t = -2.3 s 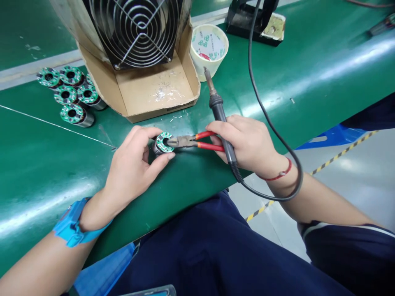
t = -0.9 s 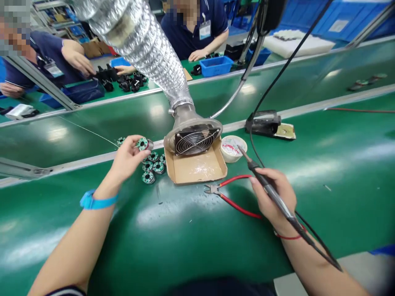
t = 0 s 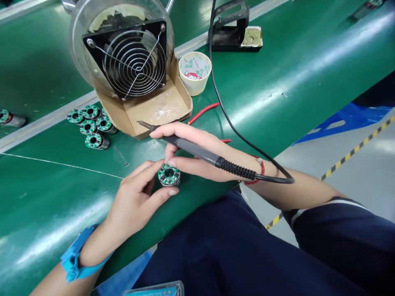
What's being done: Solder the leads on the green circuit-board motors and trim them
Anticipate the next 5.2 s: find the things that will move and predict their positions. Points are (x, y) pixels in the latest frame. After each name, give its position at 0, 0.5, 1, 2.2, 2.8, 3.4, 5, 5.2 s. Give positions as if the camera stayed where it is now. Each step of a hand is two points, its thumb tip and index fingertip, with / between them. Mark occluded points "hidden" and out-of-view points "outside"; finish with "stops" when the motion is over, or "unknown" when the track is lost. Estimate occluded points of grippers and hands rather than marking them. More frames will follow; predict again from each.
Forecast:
black soldering iron: (191, 149) (187, 154) (197, 151) (178, 157) (172, 173) (227, 146) (219, 135) (237, 109)
thin silver solder wire: (65, 165) (65, 165) (65, 165) (65, 165) outside (63, 166) (87, 158) (82, 158)
green circuit-board motor: (169, 175) (168, 174) (162, 171) (161, 151) stops
green circuit-board motor: hidden hidden (71, 75) (61, 131) (79, 149) stops
left hand: (177, 186)/(175, 161) (177, 183)/(175, 163) (169, 178)/(162, 162) (69, 132)/(59, 120) (151, 173)/(136, 151) (148, 164)/(150, 165) (160, 161)/(160, 142) (159, 161)/(151, 138)
right hand: (170, 161)/(150, 138) (169, 163)/(152, 147) (171, 161)/(160, 134) (169, 153)/(156, 147) (151, 170)/(137, 163) (195, 152)/(190, 142) (199, 136)/(193, 135) (209, 112)/(203, 91)

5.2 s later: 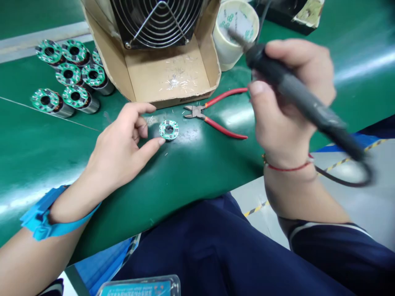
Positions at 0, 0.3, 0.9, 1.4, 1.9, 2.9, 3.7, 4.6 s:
black soldering iron: (296, 92) (242, 95) (240, 107) (231, 112) (242, 93) (290, 121) (216, 129) (186, 136)
red-handled cutting pliers: (210, 113) (210, 112) (208, 133) (204, 126) (212, 104) (215, 104) stops
green circuit-board motor: (169, 130) (169, 131) (167, 138) (163, 134) (98, 104) hidden hidden hidden
green circuit-board motor: (51, 103) (51, 103) (51, 103) (51, 103) (51, 103) (87, 131) (176, 162) (170, 141)
left hand: (160, 142)/(155, 112) (167, 140)/(168, 118) (170, 149)/(164, 130) (167, 142)/(157, 123) unknown
right hand: (249, 89)/(254, 53) (212, 136)/(222, 89) (216, 139)/(214, 120) (213, 131)/(209, 114) (215, 104)/(220, 78) (243, 114)/(270, 68) (188, 145)/(160, 101) (169, 148)/(159, 109)

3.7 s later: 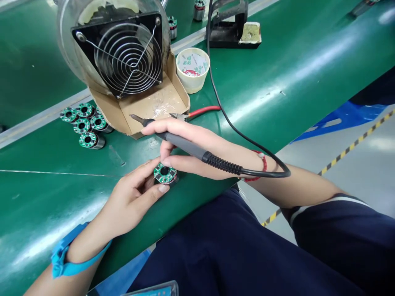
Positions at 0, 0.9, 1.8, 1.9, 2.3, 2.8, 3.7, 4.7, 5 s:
black soldering iron: (184, 145) (172, 152) (228, 161) (228, 161) (227, 159) (245, 118) (205, 135) (218, 113) (222, 110)
red-handled cutting pliers: (193, 117) (193, 117) (193, 117) (193, 117) (193, 117) (193, 117) (191, 155) (187, 125) (187, 125)
thin silver solder wire: (56, 173) (56, 173) (75, 150) (77, 154) (83, 167) (83, 166) (42, 177) stops
green circuit-board motor: (165, 173) (163, 157) (162, 154) (162, 154) (162, 154) (163, 154) (162, 161) (13, 107) hidden
green circuit-board motor: hidden hidden hidden hidden hidden hidden hidden (57, 82) (43, 81)
left hand: (168, 184)/(170, 159) (160, 167)/(156, 153) (144, 162)/(148, 165) (147, 162)/(151, 162) (159, 162)/(162, 146) (160, 164)/(157, 143) (167, 167)/(158, 157) (25, 96)/(7, 102) (59, 88)/(40, 76)
right hand: (165, 161)/(143, 135) (161, 164)/(148, 137) (196, 163)/(192, 156) (195, 163)/(192, 156) (194, 160)/(191, 155) (215, 109)/(209, 92) (202, 155)/(189, 144) (203, 110)/(197, 93) (207, 108)/(202, 92)

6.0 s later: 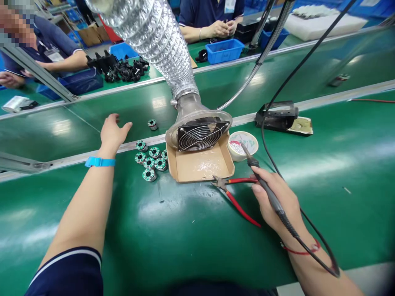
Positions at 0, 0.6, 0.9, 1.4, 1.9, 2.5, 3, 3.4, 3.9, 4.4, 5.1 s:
black soldering iron: (267, 189) (273, 190) (303, 211) (255, 227) (242, 224) (219, 214) (218, 226) (263, 239) (273, 245) (273, 239) hidden
thin silver solder wire: (83, 121) (83, 121) (83, 121) (83, 121) (83, 121) (83, 121) (131, 167) (131, 162) (135, 167) (134, 179) (139, 185)
green circuit-board motor: (152, 124) (117, 153) (131, 185) (209, 226) (210, 233) (202, 208) (197, 208) (202, 209) stops
left hand: (131, 123)/(120, 115) (126, 156)/(120, 149) (135, 190)/(131, 179) (215, 245)/(214, 216) (214, 249)/(222, 221) (198, 219)/(202, 197) (196, 221)/(201, 213) (182, 207)/(184, 210) (185, 209)/(187, 213) (190, 210)/(193, 208) (195, 215)/(197, 194)
right hand: (253, 184)/(251, 169) (255, 183)/(253, 166) (270, 192)/(271, 186) (226, 227)/(219, 201) (219, 224)/(207, 207) (204, 217)/(203, 194) (206, 217)/(196, 206) (233, 227)/(230, 210) (240, 233)/(234, 224) (240, 228)/(234, 220) unknown

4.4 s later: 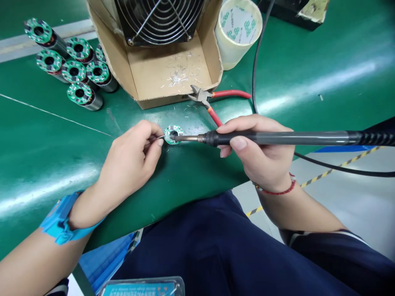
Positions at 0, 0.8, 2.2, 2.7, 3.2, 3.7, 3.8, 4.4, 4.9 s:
black soldering iron: (272, 138) hidden (245, 96) (254, 96) (254, 95) (275, 106) (281, 109) (223, 137) (215, 148)
green circuit-board motor: (43, 35) (43, 35) (43, 35) (43, 35) (34, 42) (80, 135) (110, 146) (180, 163) (180, 168)
green circuit-board motor: (173, 135) (173, 135) (137, 93) outside hidden hidden hidden hidden hidden
left hand: (158, 141)/(162, 138) (165, 147)/(166, 122) (145, 118)/(133, 95) (10, 12)/outside (38, 58)/(42, 38) (89, 143)/(83, 126) (120, 152)/(111, 135) (182, 177)/(190, 144) (185, 181)/(187, 152)

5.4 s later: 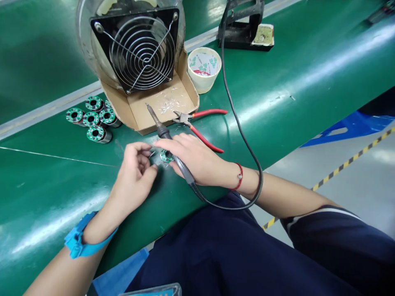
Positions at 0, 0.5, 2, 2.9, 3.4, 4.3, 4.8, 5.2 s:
black soldering iron: (174, 154) (239, 169) hidden (209, 148) (211, 115) (221, 115) (225, 117) (226, 152)
red-handled cutting pliers: (194, 123) (194, 123) (194, 123) (192, 160) (194, 117) (193, 121) stops
thin silver solder wire: (62, 158) (78, 140) (90, 155) (86, 151) stops
green circuit-board motor: (164, 156) (168, 157) (166, 157) (163, 163) (96, 126) outside stops
green circuit-board motor: hidden hidden hidden (48, 90) (48, 90) outside (62, 153) (137, 169)
left hand: (156, 165)/(151, 150) (150, 165)/(154, 151) (166, 165)/(164, 148) (170, 168)/(161, 155) (113, 134)/(94, 110) (24, 100)/outside (82, 160)/(64, 144) (150, 175)/(144, 153)
right hand: (171, 160)/(153, 147) (205, 169)/(197, 159) unknown

